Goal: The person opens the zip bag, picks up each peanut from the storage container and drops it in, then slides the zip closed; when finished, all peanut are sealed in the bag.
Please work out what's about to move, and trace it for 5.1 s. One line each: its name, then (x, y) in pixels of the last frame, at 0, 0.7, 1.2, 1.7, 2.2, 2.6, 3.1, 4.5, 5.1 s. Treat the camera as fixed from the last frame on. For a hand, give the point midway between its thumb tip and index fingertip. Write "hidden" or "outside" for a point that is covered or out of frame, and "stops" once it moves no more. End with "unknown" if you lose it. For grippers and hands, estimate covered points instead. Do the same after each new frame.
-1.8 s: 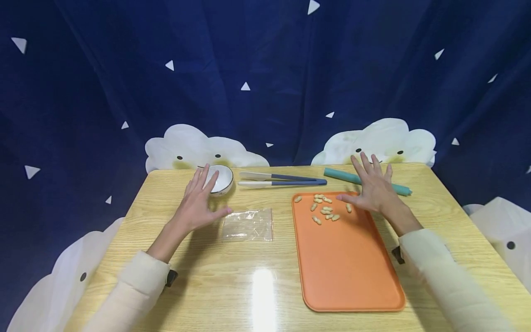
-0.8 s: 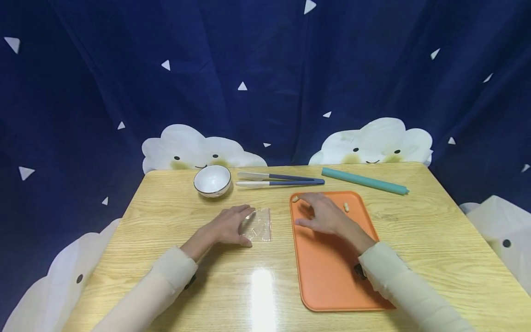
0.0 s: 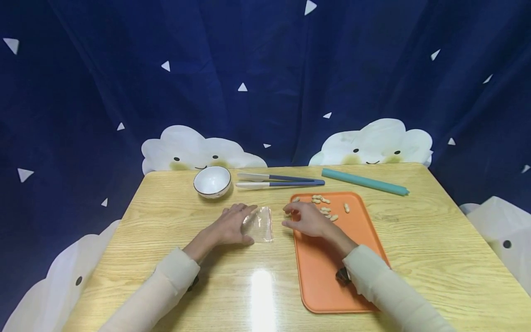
clear plastic zip bag: (256, 226) (261, 224) (262, 223) (264, 225) (272, 226) stops
left hand: (258, 223) (263, 222) (264, 223) (266, 225) (276, 222) (279, 223) (276, 225) (277, 228) (284, 222)

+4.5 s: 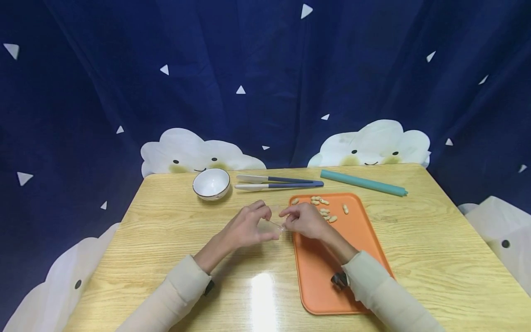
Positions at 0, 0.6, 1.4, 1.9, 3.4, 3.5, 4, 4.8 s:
peanut in shell: hidden hidden hidden (311, 209) (292, 205) (290, 207) hidden hidden
right hand: (285, 221) (284, 226) (298, 207) (313, 204) (294, 205) (290, 207) (278, 216) (297, 201)

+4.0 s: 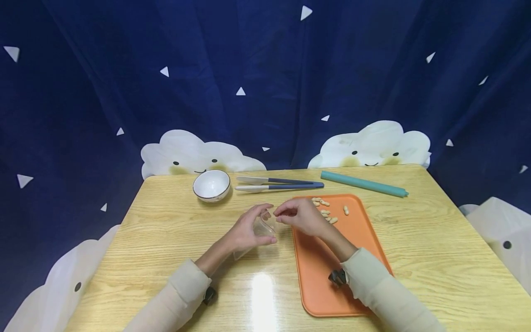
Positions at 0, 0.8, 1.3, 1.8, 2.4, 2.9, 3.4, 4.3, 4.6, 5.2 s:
peanut in shell: (295, 203) (295, 203) (295, 203) (295, 204) (295, 204) (292, 207) (272, 220) hidden hidden hidden
right hand: (278, 217) (297, 202) (298, 198) (297, 204) (297, 204) (294, 207) (282, 216) (306, 213) (317, 218) (317, 224)

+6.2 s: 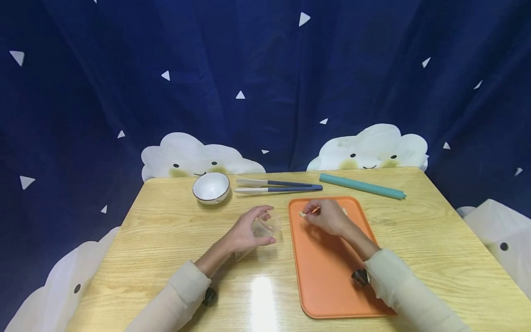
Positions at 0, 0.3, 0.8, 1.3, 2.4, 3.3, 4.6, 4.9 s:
peanut in shell: (303, 214) (292, 213) (272, 217) hidden hidden hidden hidden hidden
peanut in shell: hidden hidden (323, 214) hidden (324, 213) (321, 208) (270, 222) hidden
right hand: (306, 216) (294, 214) (278, 217) (293, 211) (327, 211) (324, 206) (277, 219) (290, 210)

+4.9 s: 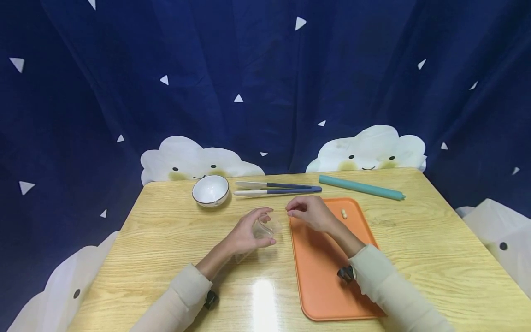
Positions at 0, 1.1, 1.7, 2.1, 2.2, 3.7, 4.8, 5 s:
right hand: (289, 212) (324, 205) (324, 207) (321, 205) (317, 206) (289, 215) (315, 206) (315, 207)

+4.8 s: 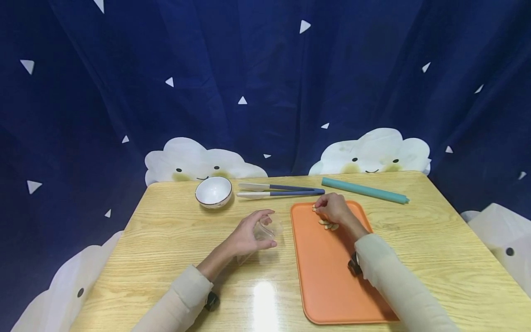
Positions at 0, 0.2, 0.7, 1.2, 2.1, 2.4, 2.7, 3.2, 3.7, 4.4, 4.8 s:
peanut in shell: (315, 209) (315, 209) (314, 211) (303, 214) hidden hidden hidden hidden hidden hidden hidden
peanut in shell: (317, 206) (317, 206) (317, 206) (317, 206) (317, 206) (317, 206) (317, 206) (317, 206) (317, 209) (310, 211) (294, 213)
right hand: (318, 208) (318, 210) (318, 211) (304, 215) (281, 224) (291, 218) (305, 210) (319, 203) (319, 207) (312, 209) (295, 213)

